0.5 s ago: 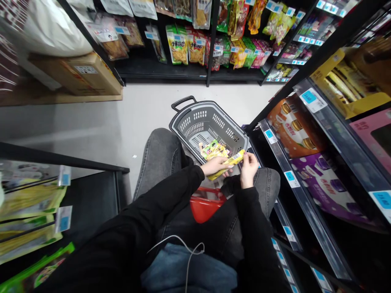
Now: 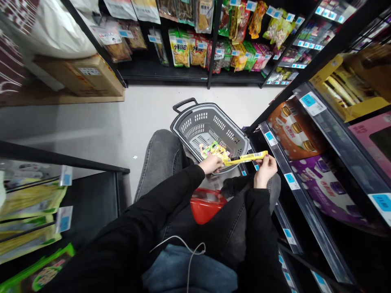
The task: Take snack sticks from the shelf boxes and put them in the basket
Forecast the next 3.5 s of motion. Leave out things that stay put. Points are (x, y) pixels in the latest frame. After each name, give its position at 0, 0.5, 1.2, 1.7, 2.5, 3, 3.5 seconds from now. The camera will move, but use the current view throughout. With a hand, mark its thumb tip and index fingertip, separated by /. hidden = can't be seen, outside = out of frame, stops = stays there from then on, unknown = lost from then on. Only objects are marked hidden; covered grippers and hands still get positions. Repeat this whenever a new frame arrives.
yellow snack stick: hidden hidden hidden (383, 63) (224, 152) (228, 159) (234, 156)
left hand: (224, 167)/(222, 170) (213, 175)/(213, 172) (211, 175)/(210, 170) (211, 175)/(211, 170) (228, 156)/(228, 151) (229, 161)/(230, 161) (230, 161)/(229, 165)
right hand: (268, 155)/(266, 156) (222, 166)/(223, 167) (343, 96)/(342, 94) outside (226, 158)/(226, 161) (232, 156)/(237, 154) (240, 155)/(239, 159)

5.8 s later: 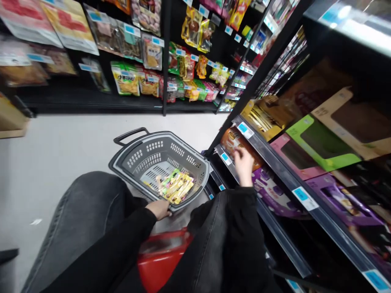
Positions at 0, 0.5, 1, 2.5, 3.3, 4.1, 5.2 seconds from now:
yellow snack stick: hidden hidden (272, 112) (171, 185) (197, 192) hidden hidden
left hand: (171, 213)/(171, 209) (169, 215)/(170, 209) (171, 213)/(173, 207) (152, 170)/(153, 172) (185, 208)/(185, 205) unknown
right hand: (235, 152)/(232, 150) (267, 126)/(269, 125) (277, 118)/(276, 122) (187, 199)/(184, 201) (213, 181)/(214, 180) (206, 174)/(206, 172) (259, 125)/(261, 122)

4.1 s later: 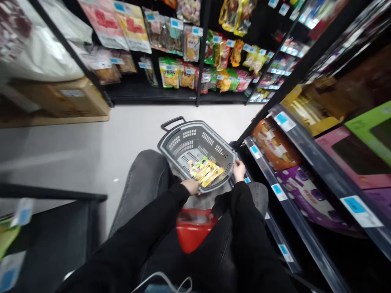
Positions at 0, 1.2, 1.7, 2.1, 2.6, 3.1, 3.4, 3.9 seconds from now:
yellow snack stick: hidden hidden (310, 95) (326, 112) (206, 166) stops
right hand: (233, 162)/(233, 160) (301, 114)/(304, 111) (318, 102)/(325, 102) (325, 110)/(326, 105) (210, 176)/(211, 173) (218, 173)/(219, 173) (211, 179)/(214, 175) (210, 178)/(213, 176)

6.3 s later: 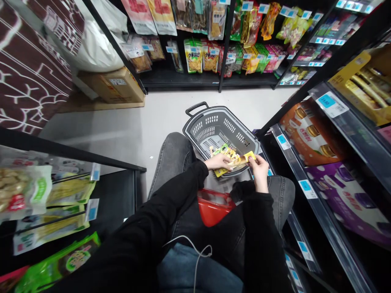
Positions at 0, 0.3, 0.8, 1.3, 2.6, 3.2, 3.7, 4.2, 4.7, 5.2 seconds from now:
yellow snack stick: (235, 163) (249, 159) hidden hidden hidden hidden hidden hidden hidden hidden
yellow snack stick: hidden hidden hidden hidden hidden (240, 140) (244, 156) (247, 153) (247, 159) (254, 159)
yellow snack stick: hidden hidden hidden hidden hidden (235, 141) (228, 150) (228, 153) (230, 155) (227, 159)
left hand: (233, 171)/(231, 168) (227, 169)/(225, 167) (222, 175)/(218, 174) (219, 174)/(219, 170) (218, 175)/(218, 173) (234, 153)/(239, 149) (232, 150)/(234, 150) (238, 163)/(236, 154) (237, 168)/(237, 160) (236, 164)/(237, 163)
right hand: (248, 157)/(249, 156) (267, 156)/(267, 155) (260, 154)/(260, 153) (383, 77)/(376, 71) outside (246, 151)/(241, 152) (244, 156)/(246, 159) (243, 156)/(245, 152) (263, 153)/(263, 154) (278, 153)/(267, 152)

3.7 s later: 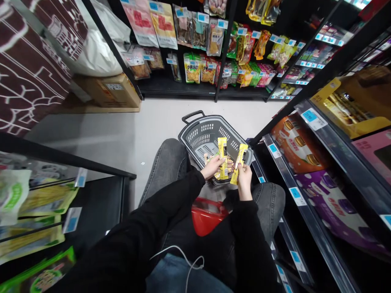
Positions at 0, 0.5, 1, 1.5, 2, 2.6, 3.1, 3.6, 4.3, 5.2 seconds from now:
yellow snack stick: (239, 164) (242, 160) (242, 167) (248, 167) (240, 162) hidden hidden hidden hidden hidden
yellow snack stick: (223, 158) (224, 160) (226, 162) (222, 166) (215, 159) (225, 168) (228, 171) (248, 165) (244, 166) (228, 168)
left hand: (227, 158)/(230, 157) (233, 170)/(231, 161) (231, 175)/(232, 168) (231, 171)/(232, 170) (220, 151)/(223, 158) (232, 166)/(233, 172) (233, 178)/(235, 177) (231, 163)/(233, 177) (231, 176)/(228, 174) (215, 183)/(213, 180)
right hand: (239, 164)/(240, 166) (238, 163)/(240, 160) (256, 161)/(256, 162) (270, 162)/(260, 160) (254, 159)/(254, 156) (232, 163)/(236, 158) (243, 158)/(241, 160) (269, 159)/(264, 162) (257, 160)/(256, 159) (247, 160)/(248, 159)

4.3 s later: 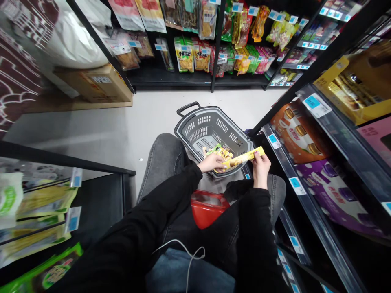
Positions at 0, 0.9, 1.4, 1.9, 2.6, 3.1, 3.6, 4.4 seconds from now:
yellow snack stick: (242, 159) (227, 161) hidden hidden hidden hidden hidden hidden
left hand: (229, 169)/(226, 167) (214, 177)/(211, 174) (212, 174)/(212, 170) (212, 174)/(212, 169) (212, 176)/(211, 171) (212, 176)/(212, 172) (218, 170)/(217, 169) (231, 168)/(231, 162)
right hand: (255, 152)/(255, 151) (246, 152)/(247, 151) (337, 100)/(333, 94) (334, 91)/(347, 87) (336, 95)/(343, 96) (353, 87)/(359, 82) unknown

